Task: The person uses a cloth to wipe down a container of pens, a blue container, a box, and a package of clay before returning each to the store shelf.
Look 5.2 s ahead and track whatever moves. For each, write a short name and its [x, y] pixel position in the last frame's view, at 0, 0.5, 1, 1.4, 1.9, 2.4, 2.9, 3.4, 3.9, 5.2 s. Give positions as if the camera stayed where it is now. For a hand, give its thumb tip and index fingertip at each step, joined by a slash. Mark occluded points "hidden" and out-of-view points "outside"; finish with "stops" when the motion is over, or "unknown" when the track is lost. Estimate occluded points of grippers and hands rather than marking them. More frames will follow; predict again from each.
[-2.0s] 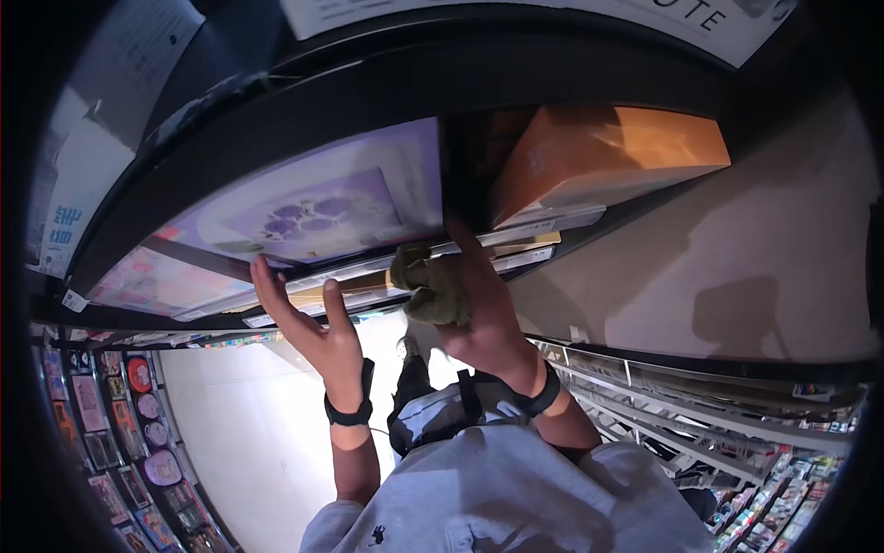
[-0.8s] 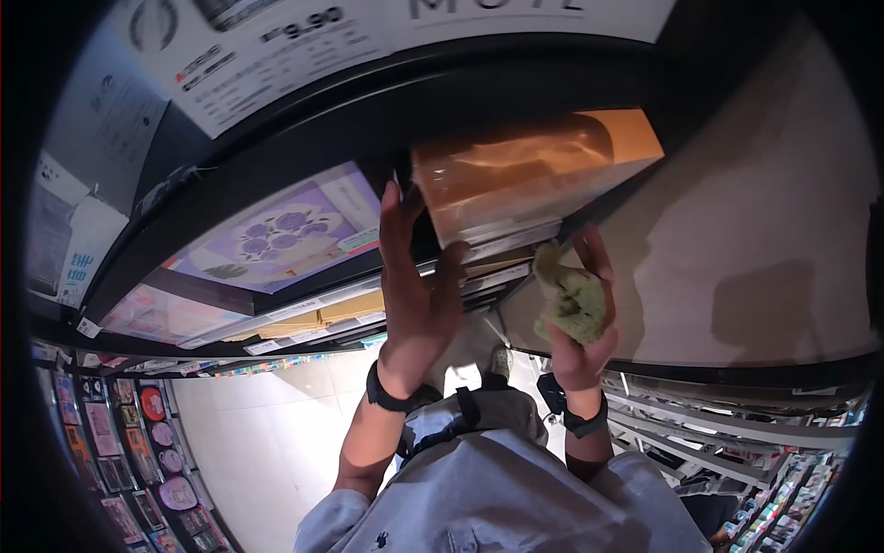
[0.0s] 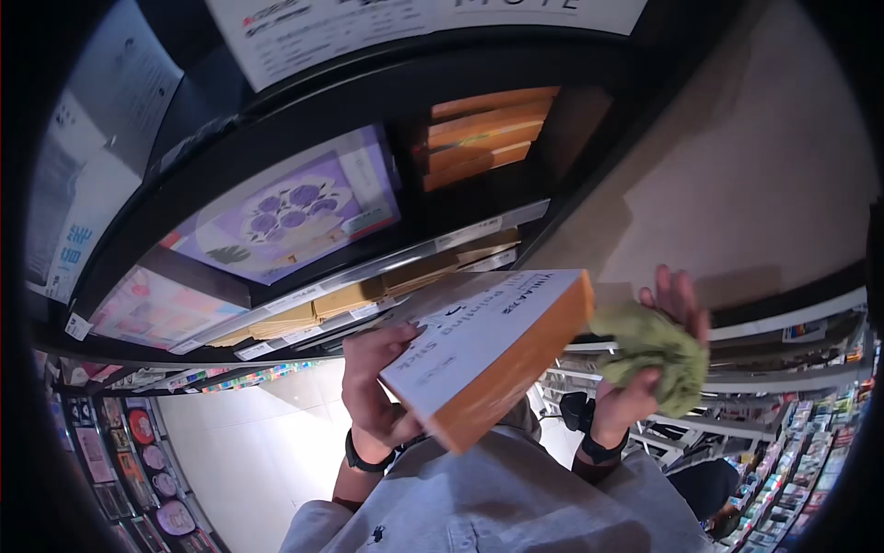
green cloth: [655, 354] [335, 447] [296, 429] [376, 404] [389, 392] [343, 419] [418, 398] [489, 341] [561, 276] [476, 293]
orange and white oil painting stick box: [483, 348] [337, 415] [337, 399] [353, 400] [384, 387] [329, 412] [360, 401] [495, 321] [506, 234] [475, 200]
left hand: [428, 370]/[402, 347] [318, 434]/[296, 395] [298, 417]/[289, 392] [336, 406]/[320, 384] [354, 397]/[342, 382] [313, 423]/[298, 401] [323, 410]/[318, 386] [431, 314]/[410, 286] [432, 252]/[400, 225] [337, 466]/[347, 455]
right hand: [638, 375]/[686, 282] [340, 453]/[321, 440] [316, 444]/[292, 412] [378, 411]/[365, 379] [399, 404]/[383, 375] [353, 421]/[332, 391] [420, 405]/[414, 370] [543, 357]/[549, 309] [551, 279]/[546, 244] [468, 303]/[478, 265]

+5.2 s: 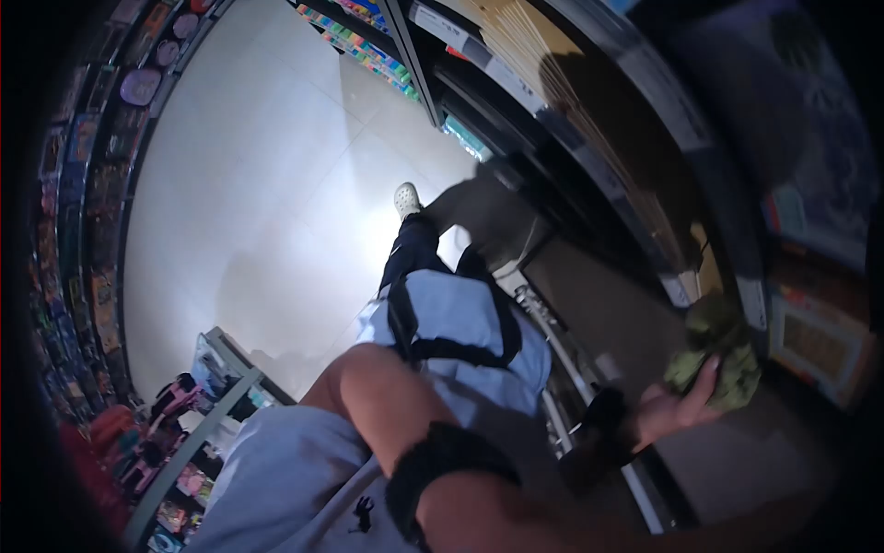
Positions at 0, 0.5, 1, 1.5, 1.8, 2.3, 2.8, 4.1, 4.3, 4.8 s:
green cloth: [716, 359] [582, 367] [501, 390] [449, 434] [380, 414] [220, 284] hidden [165, 1] outside outside
left hand: [696, 544]/[707, 528] [327, 435]/[390, 424] [237, 526]/[256, 526] [303, 552]/outside [188, 484]/[197, 487] [58, 262]/[58, 255] unknown
right hand: [711, 361]/[737, 349] [561, 384]/[602, 369] [475, 405]/[531, 401] [431, 443]/[476, 439] [362, 421]/[404, 421] [208, 291]/[231, 285] [202, 125]/[220, 105] [162, 7]/outside [176, 1]/outside outside

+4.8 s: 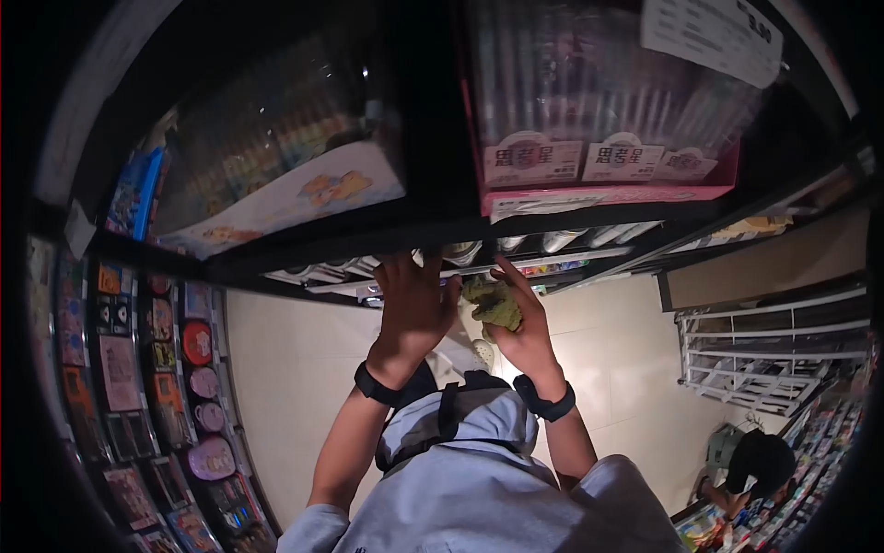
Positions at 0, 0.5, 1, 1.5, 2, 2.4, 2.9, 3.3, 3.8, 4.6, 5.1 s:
green cloth: [492, 304] [496, 302] [525, 326] [472, 375] [461, 354] [471, 339] [455, 430] [429, 440] [526, 363] [487, 314] [481, 308]
clear pen jar with silver lid: [460, 253] [470, 266] [443, 313] [441, 394] [412, 384] [416, 391] [420, 391] [450, 367] [478, 339] [464, 272] [462, 250]
left hand: [453, 285]/[443, 241] [448, 290]/[460, 249] [462, 360]/[415, 293] [406, 458]/[362, 371] [432, 434]/[373, 334] [439, 434]/[382, 347] [439, 424]/[391, 343] [434, 400]/[405, 347] [456, 376]/[458, 326] [455, 300]/[435, 257] [411, 299]/[399, 268]
right hand: [490, 321]/[489, 288] [491, 317]/[494, 273] [499, 372]/[505, 307] [463, 413]/[448, 353] [457, 342]/[432, 335] [463, 338]/[455, 335] [439, 439]/[445, 373] [439, 431]/[422, 426] [518, 373]/[515, 344] [481, 328]/[485, 276] [476, 316]/[486, 262]

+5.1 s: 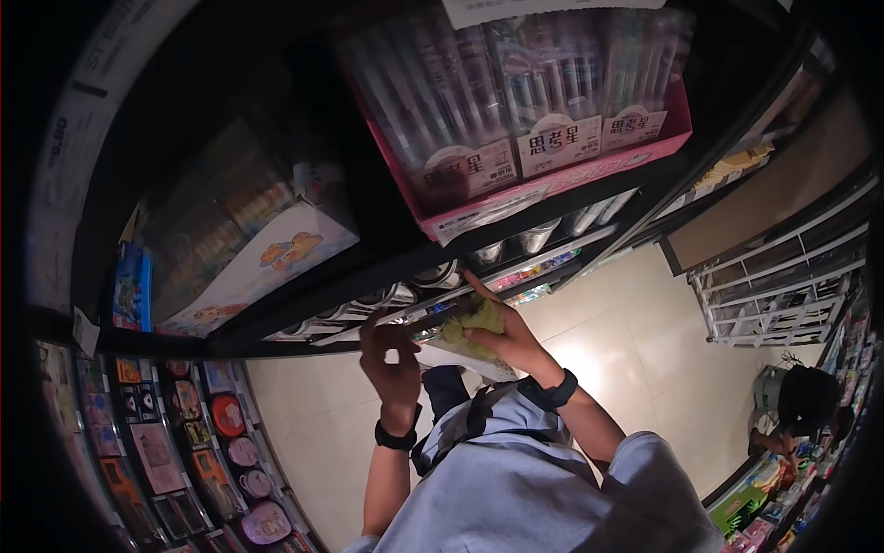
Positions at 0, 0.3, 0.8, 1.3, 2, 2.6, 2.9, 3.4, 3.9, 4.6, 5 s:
green cloth: [472, 326] [471, 322] [471, 326] [421, 419] [479, 382] [438, 403] [475, 369] [474, 369] [404, 398] [442, 370] [438, 351]
clear pen jar with silver lid: [388, 297] [388, 297] [418, 334] [401, 401] [393, 411] [380, 439] [397, 424] [398, 402] [367, 392] [397, 341] [395, 323]
left hand: [404, 333]/[384, 306] [392, 329]/[369, 299] [427, 342]/[392, 311] [436, 413]/[398, 362] [376, 465]/[370, 391] [418, 463]/[371, 389] [419, 467]/[386, 390] [424, 440]/[411, 401] [411, 408]/[384, 359] [407, 357]/[376, 321] [414, 343]/[376, 314]
right hand: [469, 335]/[467, 280] [465, 335]/[457, 297] [465, 344]/[470, 312] [417, 442]/[414, 362] [467, 406]/[454, 393] [428, 441]/[422, 377] [464, 376]/[446, 360] [455, 373]/[453, 357] [388, 419]/[382, 365] [436, 381]/[428, 319] [434, 366]/[434, 312]

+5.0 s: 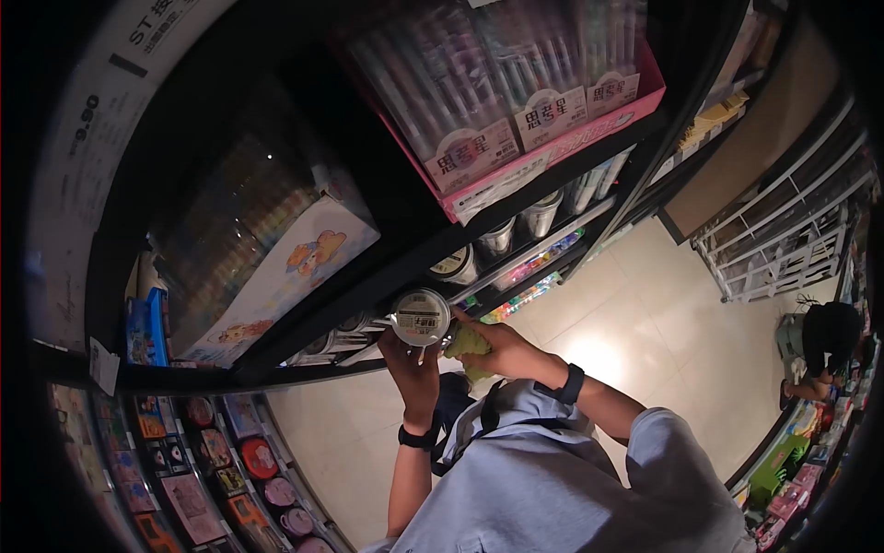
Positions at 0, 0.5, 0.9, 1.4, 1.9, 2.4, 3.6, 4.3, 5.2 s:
green cloth: [467, 346] [461, 344] [457, 339] [447, 334] [451, 331] [452, 350] [472, 329] [454, 399] [445, 383]
clear pen jar with silver lid: [421, 322] [420, 329] [410, 325] [411, 296] stops
clear pen jar with silver lid: [363, 325] [363, 325] [363, 325] [363, 325] [363, 325] [363, 325] [410, 383] [420, 387] [426, 377]
left hand: [442, 342]/[400, 319] [439, 348]/[398, 320] [430, 343]/[392, 316] [425, 330]/[390, 306] [428, 333]/[388, 309] [415, 346]/[382, 325] [407, 408]/[370, 382] [414, 431]/[402, 377] [460, 415]/[413, 360]
right hand: [466, 361]/[457, 308] [453, 359]/[450, 303] [446, 355]/[447, 297] [441, 344]/[442, 285] [445, 341]/[440, 287] [449, 365]/[433, 329] [460, 358]/[453, 316] [443, 435]/[426, 347] [470, 396]/[456, 353]

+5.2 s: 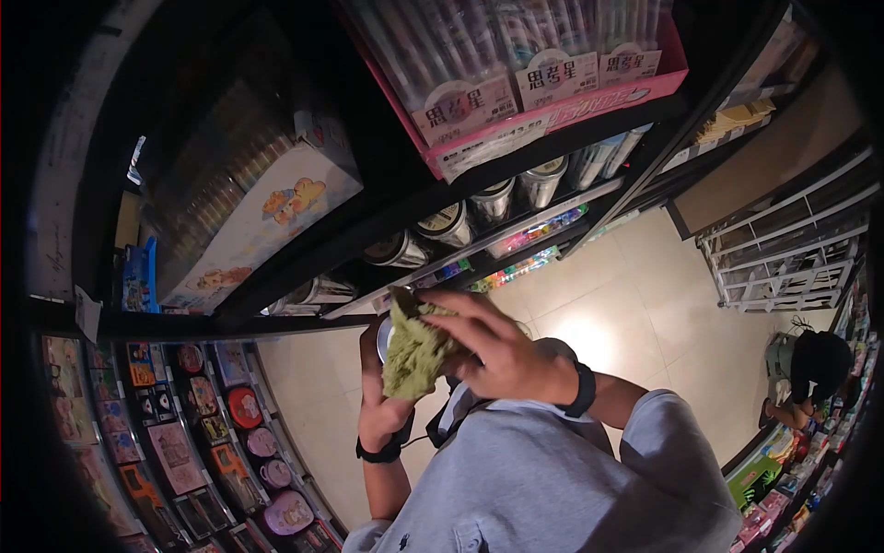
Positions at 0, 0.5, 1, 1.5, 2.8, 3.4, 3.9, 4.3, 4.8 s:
green cloth: [416, 348] [440, 357] [443, 331] [435, 330] [406, 386] [402, 377] [432, 337] [399, 332] [388, 319]
clear pen jar with silver lid: [394, 340] [383, 348] [394, 327] [393, 358] [379, 357] [374, 354] [377, 343] [359, 308] [347, 286]
left hand: [429, 382]/[391, 320] [348, 397]/[361, 333] [359, 366]/[370, 313] [406, 403]/[373, 332] [405, 391]/[388, 359] [403, 393]/[381, 352] [391, 362]/[366, 334] [371, 319]/[345, 295] [369, 305]/[342, 288]
right hand: [441, 364]/[430, 318] [462, 363]/[453, 350] [458, 344]/[442, 300] [449, 355]/[428, 310] [437, 385]/[424, 353] [434, 380]/[420, 351] [436, 353]/[417, 310] [402, 348]/[382, 290] [392, 334]/[378, 273]

